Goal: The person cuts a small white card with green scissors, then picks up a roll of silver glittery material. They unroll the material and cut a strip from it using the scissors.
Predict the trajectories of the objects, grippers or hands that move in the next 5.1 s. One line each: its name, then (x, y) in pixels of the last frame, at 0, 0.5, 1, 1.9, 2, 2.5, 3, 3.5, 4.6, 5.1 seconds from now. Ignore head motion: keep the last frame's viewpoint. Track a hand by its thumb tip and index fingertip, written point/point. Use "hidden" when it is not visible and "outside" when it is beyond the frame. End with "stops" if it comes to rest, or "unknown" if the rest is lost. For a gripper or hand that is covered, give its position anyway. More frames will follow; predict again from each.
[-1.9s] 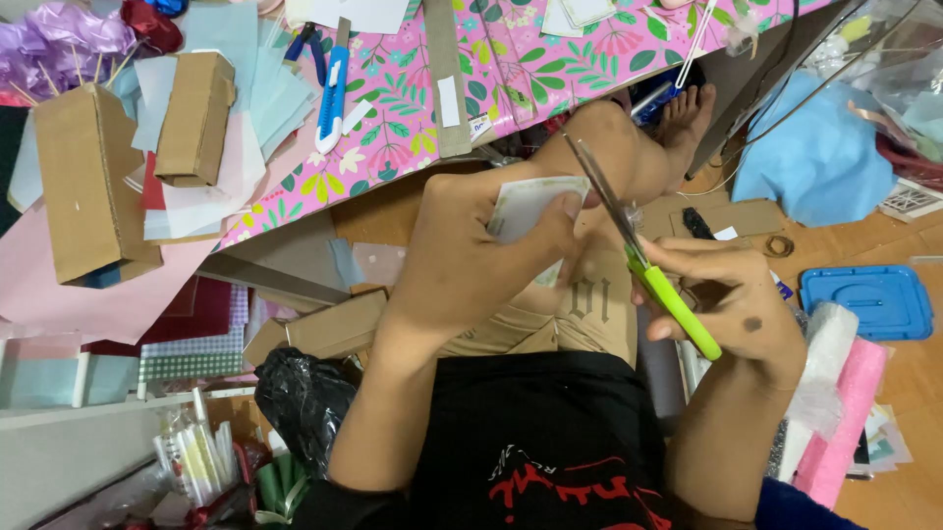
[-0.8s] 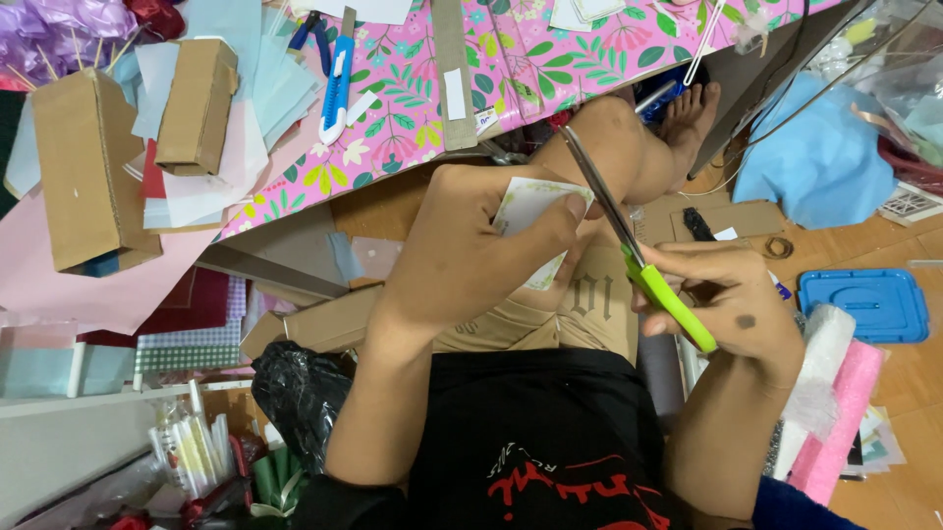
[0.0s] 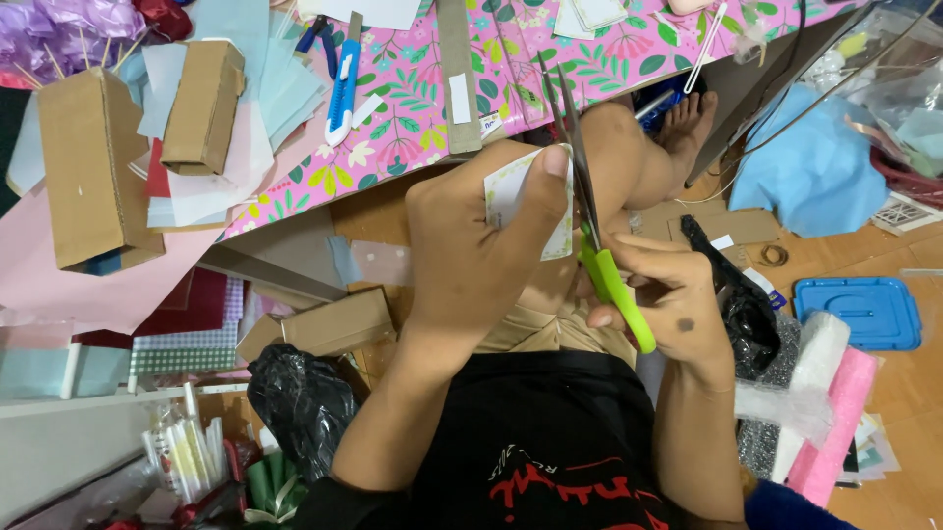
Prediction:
green-handled scissors: (594, 247) (592, 242) (692, 224) (637, 240) (618, 257) (604, 260) (591, 256) (588, 265) (586, 263) (576, 262)
small white card with floral border: (529, 199) (527, 198) (566, 213) (525, 185) (521, 189) (493, 189) (478, 173) (464, 182) (460, 180) (481, 200)
left hand: (556, 159)/(538, 216) (556, 159)/(533, 224) (606, 215)/(576, 192) (578, 179)/(562, 210) (570, 182)/(565, 207) (545, 181)/(524, 227) (538, 187)/(520, 208) (530, 189)/(506, 207) (528, 183)/(491, 209) (529, 167)/(511, 214)
right hand: (586, 325)/(577, 246) (581, 317)/(584, 230) (662, 299)/(682, 188) (598, 311)/(621, 206) (595, 334)/(605, 222) (576, 325)/(592, 230) (572, 329)/(579, 246) (577, 346)/(578, 255) (572, 334)/(575, 252) (549, 337)/(552, 258)

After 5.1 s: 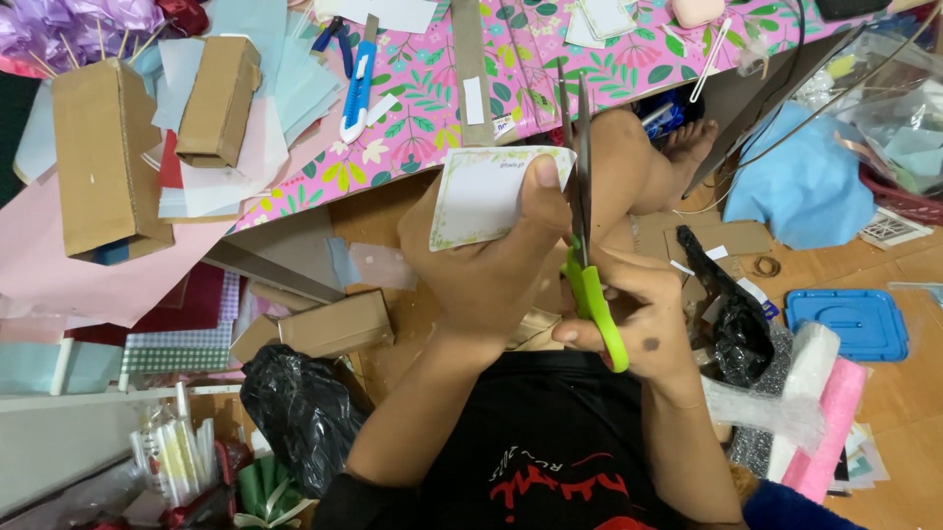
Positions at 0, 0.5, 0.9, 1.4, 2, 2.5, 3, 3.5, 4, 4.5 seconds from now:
green-handled scissors: (581, 262) (576, 257) (588, 262) (582, 259) (580, 260) (634, 249) (617, 259) (617, 259) (617, 263) (614, 272)
small white card with floral border: (497, 194) (497, 194) (486, 187) (478, 181) (473, 185) (504, 182) (524, 197) (522, 198) (510, 198) (506, 207)
left hand: (545, 164)/(525, 210) (542, 164)/(532, 186) (544, 171)/(526, 192) (538, 164)/(518, 187) (531, 168)/(507, 199) (526, 165)/(570, 157) (563, 179)/(564, 208) (568, 186)/(562, 226) (555, 184)/(546, 227) (548, 201)/(507, 249)
right hand: (554, 334)/(557, 258) (545, 330)/(556, 245) (554, 333)/(572, 225) (546, 322)/(568, 222) (545, 323)/(568, 227) (602, 319)/(615, 212) (595, 336)/(602, 226) (593, 327)/(601, 229) (598, 336)/(594, 246) (606, 346)/(591, 251)

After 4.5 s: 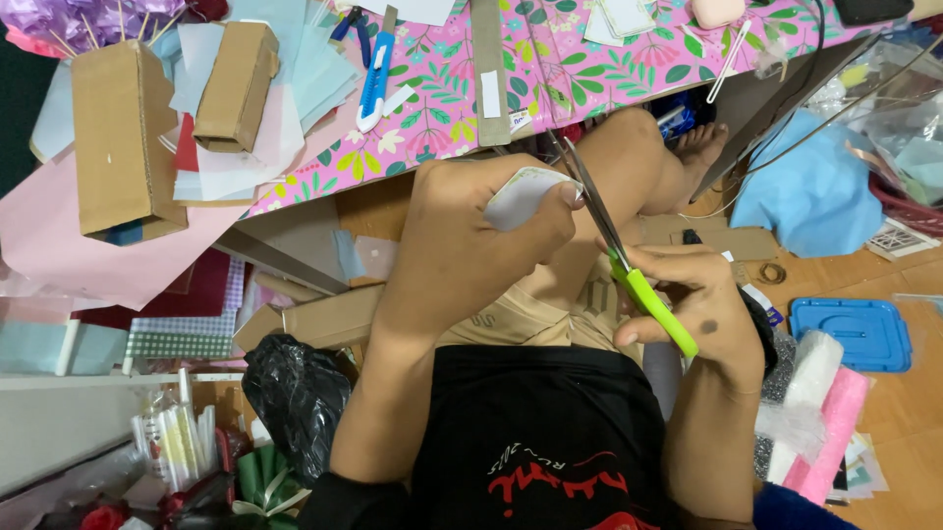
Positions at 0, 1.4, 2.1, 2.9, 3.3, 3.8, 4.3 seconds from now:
green-handled scissors: (625, 268) (605, 251) (602, 260) (595, 256) (636, 190) (583, 72) (522, 24)
small white card with floral border: (525, 196) (547, 189) (506, 194) (493, 182) (456, 87) outside outside
left hand: (567, 190)/(524, 238) (584, 163)/(572, 198) (556, 170)/(556, 202) (549, 173)/(552, 203) (472, 143)/(448, 118) (440, 41)/(441, 18) (433, 47)/(429, 15)
right hand: (615, 341)/(602, 246) (557, 305)/(588, 283) (569, 327)/(582, 222) (568, 325)/(576, 230) (588, 223)/(624, 167) (575, 119)/(601, 69) (542, 47)/(533, 29)

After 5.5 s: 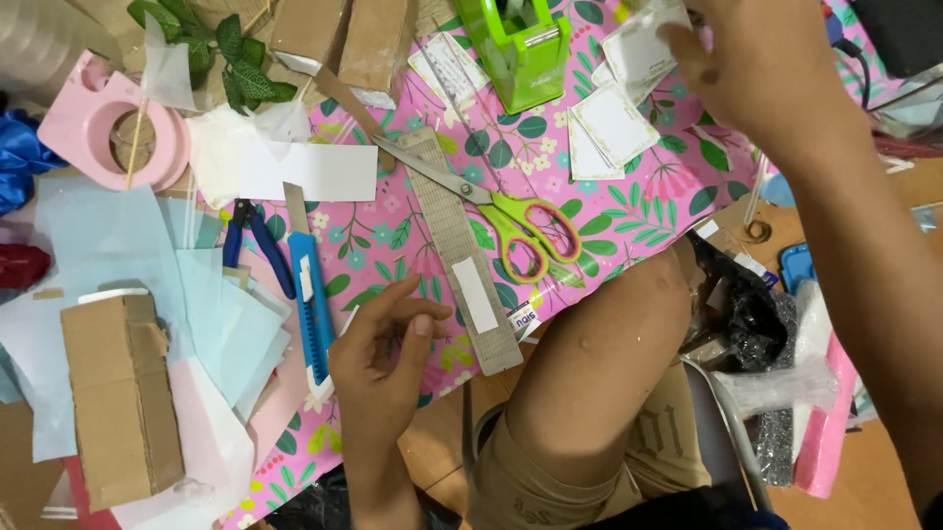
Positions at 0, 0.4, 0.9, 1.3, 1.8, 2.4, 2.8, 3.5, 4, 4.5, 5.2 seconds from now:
small white card with floral border: (645, 44) (644, 73) (644, 73) hidden hidden hidden hidden hidden hidden hidden hidden
stack of small white cards: (610, 132) (596, 125) (619, 130) (615, 115) (630, 173) (631, 194) (680, 228) (729, 276) (748, 319) (772, 366) (543, 375)
left hand: (426, 318)/(417, 281) (432, 318)/(426, 282) (438, 322)/(431, 285) (436, 323)/(429, 286) (389, 293)/(391, 273) (580, 213)/(581, 162) (636, 232)/(651, 192) (769, 353)/(649, 207) (672, 303)/(684, 257) (732, 333)/(750, 308) (558, 369)/(549, 305)
right hand: (679, 36)/(688, 1) (578, 177)/(611, 106) (583, 175)/(671, 120) (601, 169)/(645, 144) (676, 201)/(721, 242) (668, 217)/(659, 226) (691, 250)/(678, 211) (772, 376)/(776, 275) (875, 409)/(800, 345) (803, 457)/(828, 352) (598, 427)/(585, 287)

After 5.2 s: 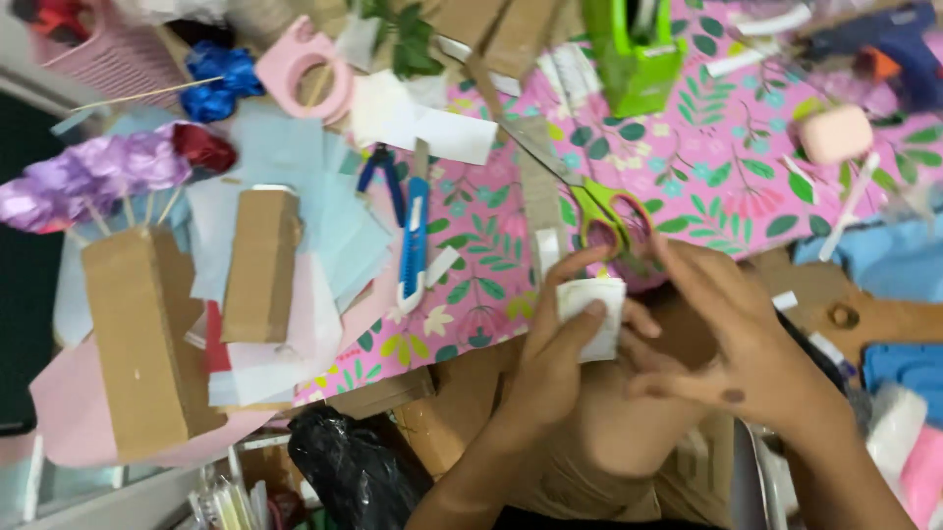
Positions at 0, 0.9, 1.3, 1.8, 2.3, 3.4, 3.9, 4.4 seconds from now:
stack of small white cards: (591, 317) (451, 279) (458, 274) (475, 301) (532, 352) (233, 165) hidden hidden
white printed paper slip: (569, 71) (569, 71) (555, 79) (492, 283) hidden hidden hidden hidden
left hand: (607, 309)/(609, 263) (456, 266)/(476, 251) (463, 259)/(478, 244) (470, 309)/(476, 276) (547, 362)/(515, 315) (195, 178)/(213, 157) (53, 27)/(68, 21) unknown
right hand: (629, 373)/(646, 239) (550, 125)/(554, 111) (555, 114)/(554, 99) (510, 346)/(505, 326) (549, 383)/(536, 327) (384, 362)/(402, 303) (392, 389)/(386, 349) (390, 395)/(384, 349)

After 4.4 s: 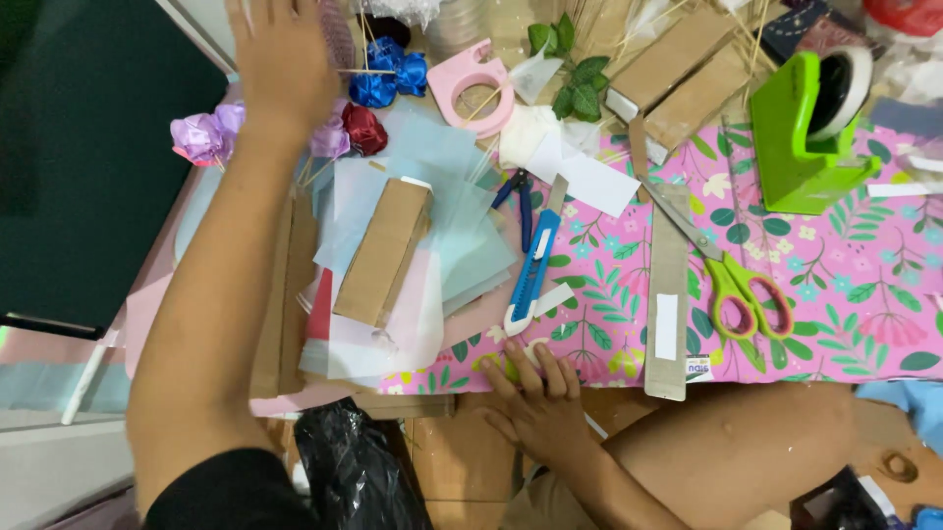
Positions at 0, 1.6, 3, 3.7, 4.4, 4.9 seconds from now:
right hand: (475, 407)/(485, 361) (817, 451)/(845, 445) outside outside outside unknown

